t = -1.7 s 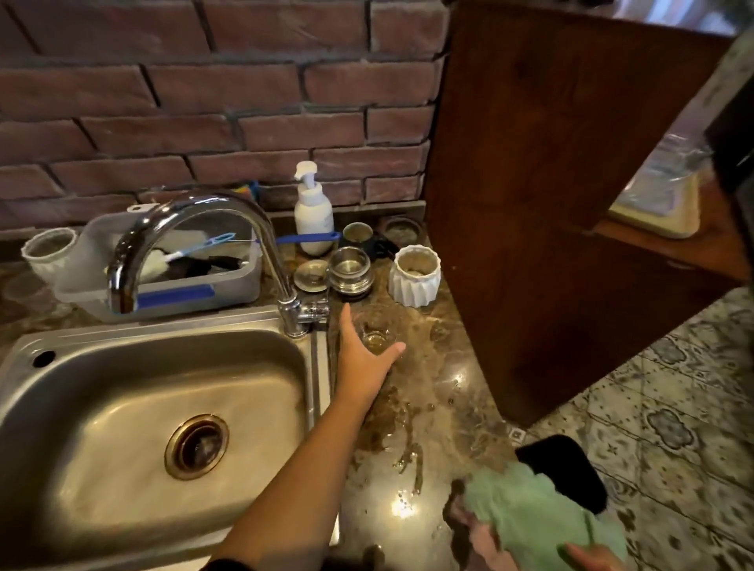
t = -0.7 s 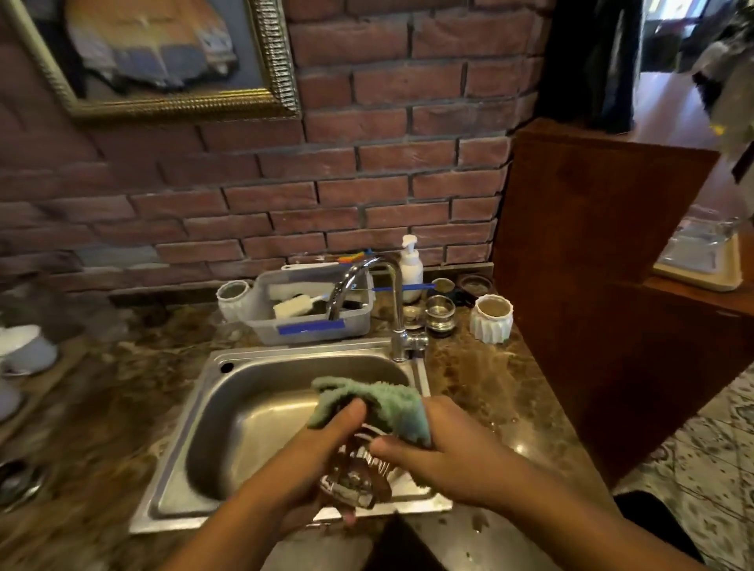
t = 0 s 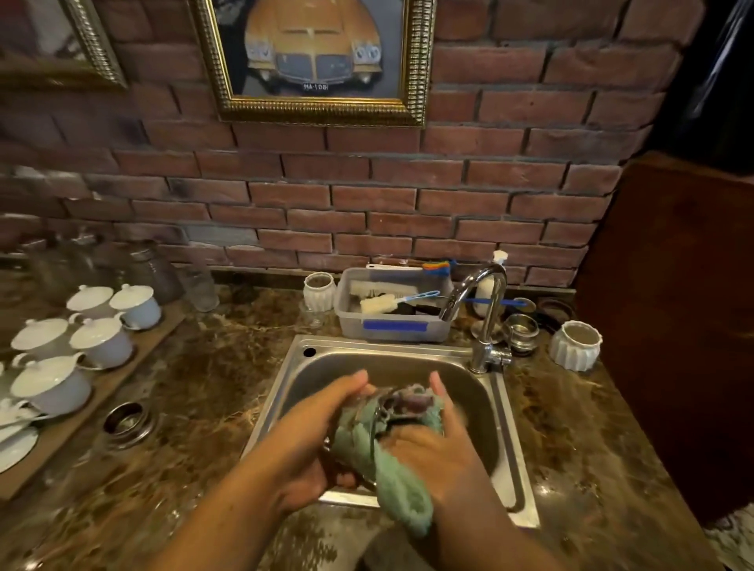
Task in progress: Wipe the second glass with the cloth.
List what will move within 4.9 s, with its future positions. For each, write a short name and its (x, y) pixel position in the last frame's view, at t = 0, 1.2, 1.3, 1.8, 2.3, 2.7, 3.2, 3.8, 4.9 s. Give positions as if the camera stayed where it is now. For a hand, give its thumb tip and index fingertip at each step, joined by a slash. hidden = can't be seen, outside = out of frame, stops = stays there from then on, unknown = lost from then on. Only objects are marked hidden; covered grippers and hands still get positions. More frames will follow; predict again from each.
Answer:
clear drinking glass: (359, 436) (413, 446) (419, 439) (437, 492) (399, 444) (392, 437) (437, 448) (486, 453) (437, 498)
green and pink cloth: (391, 447) (442, 455) (453, 451) (462, 449) (488, 415) (446, 427) (457, 448) (471, 497) (435, 516)
left hand: (376, 375)/(389, 404) (407, 401)/(423, 413) (392, 393)/(415, 404) (440, 419)/(466, 435) (375, 402)/(432, 422) (424, 409)/(410, 392) (438, 456)/(420, 358) (471, 468)/(471, 474) (431, 495)/(441, 506)
right hand: (390, 489)/(368, 431) (401, 493)/(407, 478) (404, 479)/(401, 460) (424, 435)/(415, 441) (481, 410)/(477, 389) (429, 424)/(412, 392) (469, 447)/(412, 412) (480, 423)/(425, 418) (438, 518)/(396, 480)

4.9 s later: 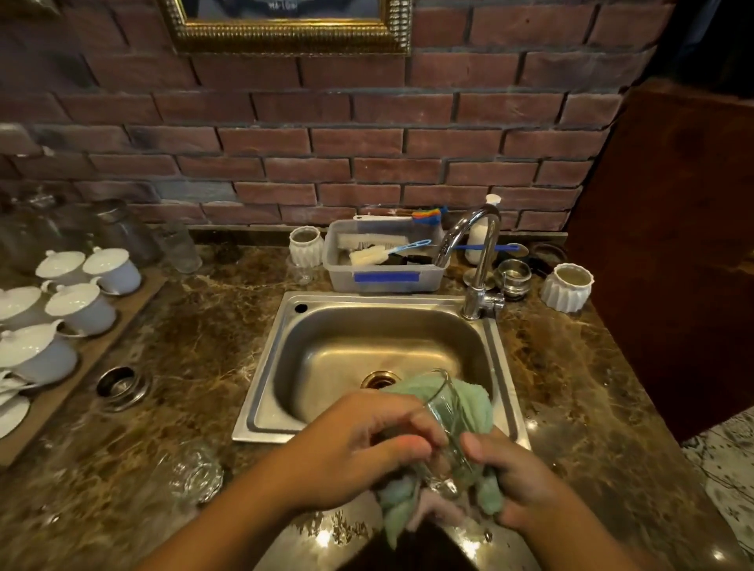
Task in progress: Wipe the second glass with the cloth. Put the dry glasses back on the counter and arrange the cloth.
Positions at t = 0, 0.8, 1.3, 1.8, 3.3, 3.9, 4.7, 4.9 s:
clear drinking glass: (438, 436) (250, 457) (264, 471) (269, 475) (236, 477) (186, 525) outside outside
clear drinking glass: (188, 476) (188, 476) (188, 476) (188, 476) (193, 485) (135, 530) outside outside
green and pink cloth: (436, 453) (355, 504) (394, 472) (426, 492) (409, 521) stops
left hand: (431, 434)/(442, 443) (270, 468)/(274, 466) (275, 499)/(279, 479) (399, 465)/(410, 464) (196, 496)/(215, 440) (152, 547)/(171, 475) outside outside
right hand: (440, 455)/(396, 422) (375, 451)/(337, 469) (382, 483)/(375, 468) (426, 477)/(412, 458) (246, 500)/(237, 450) (194, 548)/(202, 478) outside/(21, 547) outside

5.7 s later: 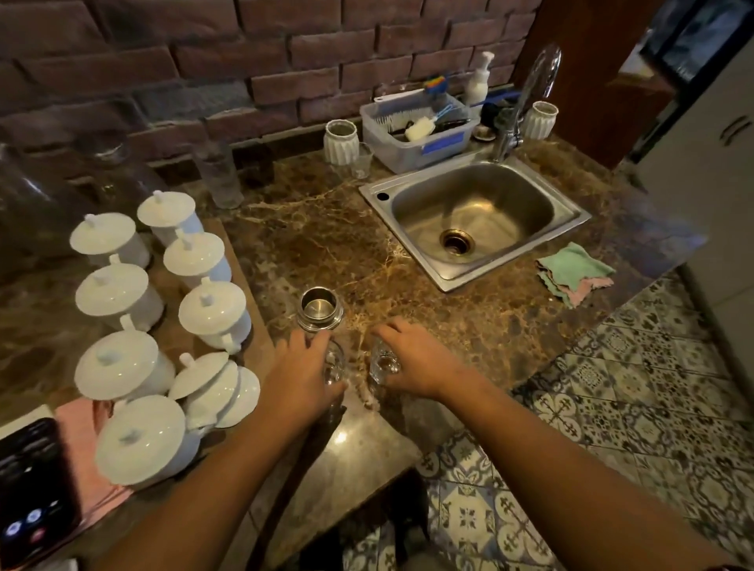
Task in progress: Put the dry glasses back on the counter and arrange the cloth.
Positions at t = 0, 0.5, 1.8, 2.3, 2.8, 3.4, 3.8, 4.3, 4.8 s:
clear drinking glass: (385, 358) (373, 331) stops
clear drinking glass: (329, 366) (328, 350) (317, 352) (296, 366) stops
left hand: (348, 382)/(329, 330) (349, 359)/(326, 313) (352, 349)/(322, 309) (445, 293)/(430, 271) (531, 287)/(519, 277) (573, 272)/(554, 254) (569, 278)/(546, 257) (564, 285)/(541, 259) (566, 253)/(564, 260)
right hand: (382, 378)/(370, 326) (382, 347)/(352, 303) (387, 338)/(370, 291) (481, 293)/(479, 289) (581, 297)/(574, 295) (587, 264)/(578, 242) (582, 268)/(575, 244) (586, 266)/(586, 265) (592, 254)/(569, 241)

